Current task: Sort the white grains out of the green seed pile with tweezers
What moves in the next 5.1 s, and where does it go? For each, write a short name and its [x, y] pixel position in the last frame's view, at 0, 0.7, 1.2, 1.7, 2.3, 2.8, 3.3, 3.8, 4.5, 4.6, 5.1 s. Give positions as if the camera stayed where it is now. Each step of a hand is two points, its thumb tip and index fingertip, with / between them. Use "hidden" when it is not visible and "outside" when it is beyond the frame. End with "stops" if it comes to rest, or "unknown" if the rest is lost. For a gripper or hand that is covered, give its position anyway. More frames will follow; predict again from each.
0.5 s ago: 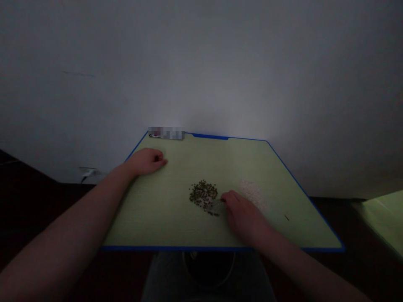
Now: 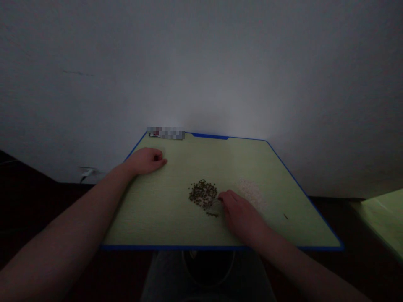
clear plastic protractor: [215, 205] [211, 209] [211, 225] [216, 237] [200, 239] [218, 240] [250, 224] [255, 225] [227, 214] stops
right hand: [226, 204]/[217, 200] [222, 205]/[212, 202] [220, 217]/[212, 218] [227, 230]/[219, 231] [215, 235]/[200, 234] [226, 232]/[216, 237] [263, 227]/[254, 226] [267, 231]/[259, 224] [243, 225]/[228, 216] [243, 222]/[228, 214] [241, 221]/[225, 214]

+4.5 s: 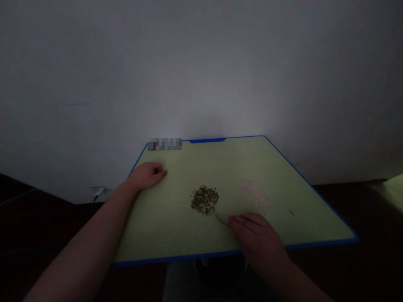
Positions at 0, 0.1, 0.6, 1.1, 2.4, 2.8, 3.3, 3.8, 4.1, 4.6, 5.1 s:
clear plastic protractor: [225, 221] [224, 220] [221, 221] [223, 215] [223, 221] [228, 222] [227, 220] [227, 223] [224, 220] [226, 223] [228, 229]
right hand: [241, 230]/[226, 223] [241, 227]/[225, 220] [238, 227]/[223, 221] [237, 220]/[223, 216] [237, 227]/[225, 223] [244, 226]/[230, 223] [242, 221]/[230, 220] [245, 223]/[231, 223] [240, 222]/[227, 222] [243, 223]/[229, 224] [245, 228]/[229, 227]

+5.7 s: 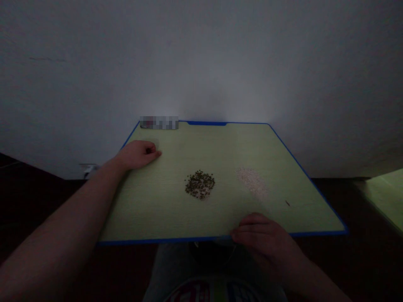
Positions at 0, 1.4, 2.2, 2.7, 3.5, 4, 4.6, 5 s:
clear plastic protractor: [227, 237] [206, 211] [214, 203] [235, 187] [210, 207] [224, 199] [238, 188] [221, 195]
right hand: [246, 239]/[230, 241] [216, 234]/[203, 219] [227, 223]/[213, 209] [241, 201]/[231, 190] [224, 230]/[209, 215] [238, 218]/[223, 205] [246, 203]/[236, 192] [235, 209]/[221, 199]

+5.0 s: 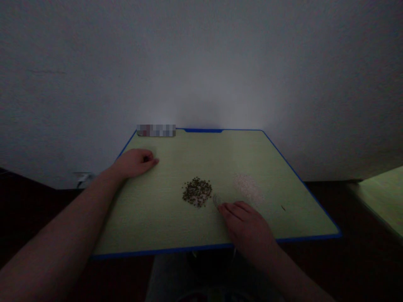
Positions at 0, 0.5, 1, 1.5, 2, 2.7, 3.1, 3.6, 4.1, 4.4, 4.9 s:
clear plastic protractor: [218, 202] [216, 203] [214, 207] [213, 210] [213, 210] [208, 224] [215, 243] [208, 233] [218, 207] [228, 214] [243, 195]
right hand: [232, 215]/[218, 206] [230, 213]/[217, 207] [230, 212]/[215, 211] [227, 212]/[213, 212] [227, 212]/[213, 212] [222, 220]/[208, 226] [229, 238]/[218, 246] [225, 239]/[209, 236] [238, 224]/[221, 214] [244, 229]/[231, 218] [253, 206]/[245, 199]

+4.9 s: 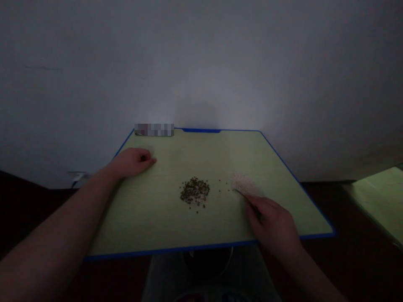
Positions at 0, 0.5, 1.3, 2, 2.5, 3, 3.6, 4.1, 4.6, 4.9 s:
clear plastic protractor: [241, 195] [238, 187] [231, 198] [226, 196] [233, 189] [225, 193] [227, 198] [229, 202] [219, 202] [221, 199]
right hand: [251, 205]/[242, 199] [243, 193]/[235, 185] [240, 207]/[231, 201] [234, 204]/[225, 198] [238, 198]/[231, 191] [233, 202]/[226, 195] [236, 206]/[227, 199] [237, 212]/[229, 205] [229, 211]/[219, 205] [231, 207]/[222, 201]

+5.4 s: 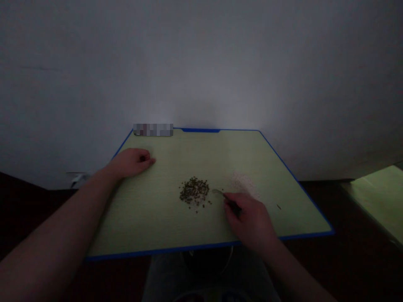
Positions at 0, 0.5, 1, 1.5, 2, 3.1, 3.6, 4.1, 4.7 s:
clear plastic protractor: [220, 195] [226, 196] [230, 194] [228, 194] [221, 206] [221, 197] [218, 192] [221, 188] [218, 194]
right hand: [229, 203]/[220, 198] [236, 203]/[226, 197] [239, 201]/[230, 196] [236, 202]/[226, 196] [232, 213]/[220, 209] [229, 205]/[219, 199] [226, 200]/[217, 194] [228, 196]/[221, 189] [226, 203]/[218, 196]

